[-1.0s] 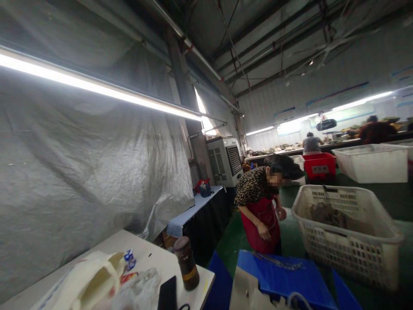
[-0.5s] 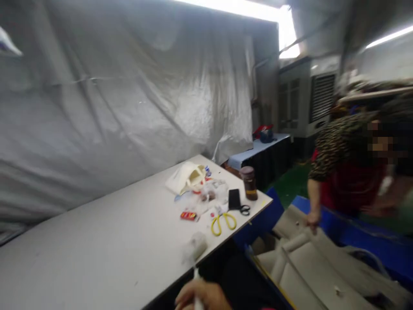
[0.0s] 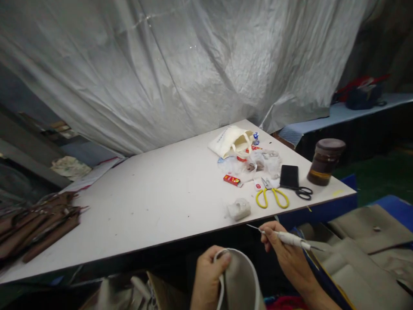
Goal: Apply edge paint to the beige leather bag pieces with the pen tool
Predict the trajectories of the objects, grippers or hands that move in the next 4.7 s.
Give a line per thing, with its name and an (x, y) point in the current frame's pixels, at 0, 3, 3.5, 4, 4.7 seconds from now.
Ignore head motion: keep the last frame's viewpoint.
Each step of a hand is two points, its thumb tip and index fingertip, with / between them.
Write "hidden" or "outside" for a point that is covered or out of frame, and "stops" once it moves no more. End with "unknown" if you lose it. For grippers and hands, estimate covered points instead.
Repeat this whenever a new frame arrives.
white pen tool with metal tips: (290, 239) (288, 205) (281, 189) (264, 156) (244, 161)
beige leather bag: (237, 282) (141, 246) (166, 201) stops
left hand: (229, 254)/(225, 260) (148, 191)/(149, 192) (205, 184)/(204, 181) (213, 184)/(212, 181) (212, 184)/(212, 180)
right hand: (265, 228)/(261, 235) (273, 193)/(271, 191) (269, 182)/(270, 181) (257, 152)/(257, 152) (248, 158)/(246, 159)

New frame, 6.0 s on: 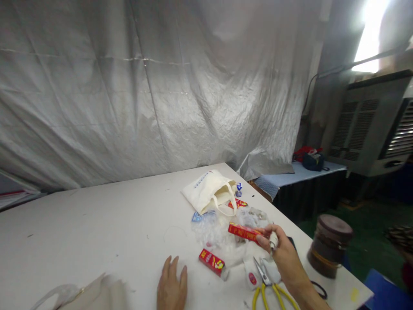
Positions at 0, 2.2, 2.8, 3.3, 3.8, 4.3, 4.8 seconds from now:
white pen tool with metal tips: (274, 241) hidden hidden outside outside outside outside

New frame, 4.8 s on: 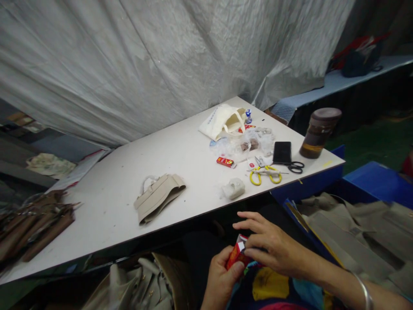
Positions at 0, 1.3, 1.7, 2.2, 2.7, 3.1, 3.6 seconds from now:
red glue box: (237, 253) (241, 264) (235, 257) (191, 200) stops
small white glue bottle: hidden (249, 254) (250, 240) (253, 222) (243, 236) (242, 241) (247, 239)
left hand: (243, 262)/(245, 261) (245, 274)/(246, 274) (238, 261)/(241, 257) (193, 196)/(190, 195) (248, 242)/(250, 232) (236, 245)/(242, 240) (239, 243)/(244, 238)
right hand: (248, 252)/(247, 255) (258, 255)/(251, 255) (263, 225)/(259, 229) (265, 212)/(263, 217) (254, 226)/(254, 233) (244, 240)/(249, 245) (253, 239)/(255, 245)

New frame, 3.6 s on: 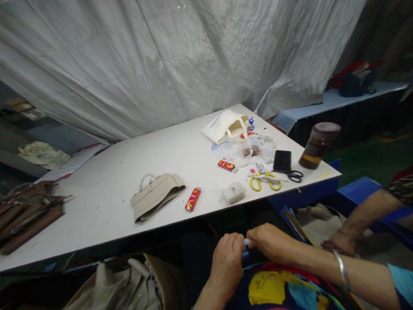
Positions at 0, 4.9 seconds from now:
yellow-handled scissors: (264, 178) (270, 168)
right hand: (252, 243)/(253, 249) (270, 162)/(265, 172)

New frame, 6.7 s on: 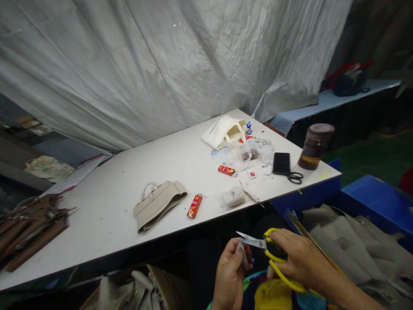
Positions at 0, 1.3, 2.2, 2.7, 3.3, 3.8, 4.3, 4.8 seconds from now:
small white glue bottle: (243, 253) (249, 260) (248, 260) (251, 261) (252, 263) (249, 260) (222, 253) (221, 224)
yellow-handled scissors: (271, 252) (276, 261) (278, 265) (281, 270) (281, 272) (266, 252) (273, 211) (273, 194)
left hand: (242, 245)/(246, 246) (256, 261)/(257, 262) (262, 267)/(262, 262) (267, 269)/(264, 266) (268, 276)/(265, 269) (250, 258)/(253, 263) (222, 254)/(227, 255) (223, 223)/(222, 223)
right hand: (271, 265)/(271, 247) (272, 296)/(274, 250) (275, 303)/(274, 254) (279, 303)/(282, 263) (280, 296)/(285, 267) (266, 268)/(274, 252) (267, 219)/(274, 206) (272, 198)/(276, 189)

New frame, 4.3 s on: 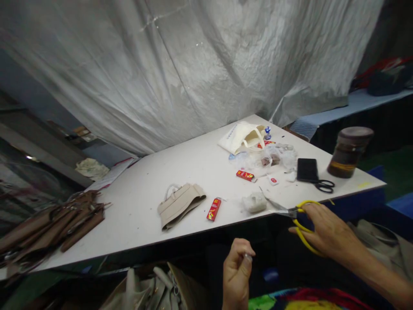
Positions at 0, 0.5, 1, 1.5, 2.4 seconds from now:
small white glue bottle: (247, 257) (243, 228) (251, 222) (254, 222) (237, 205)
yellow-handled scissors: (299, 220) (297, 202) (296, 195) (302, 198) (308, 209)
left hand: (247, 257)/(252, 259) (245, 227)/(244, 227) (252, 221)/(251, 221) (254, 219)/(253, 219) (237, 205)/(237, 203)
right hand: (293, 227)/(299, 214) (296, 207)/(300, 197) (295, 199)/(296, 192) (293, 205)/(299, 183) (299, 216)/(305, 199)

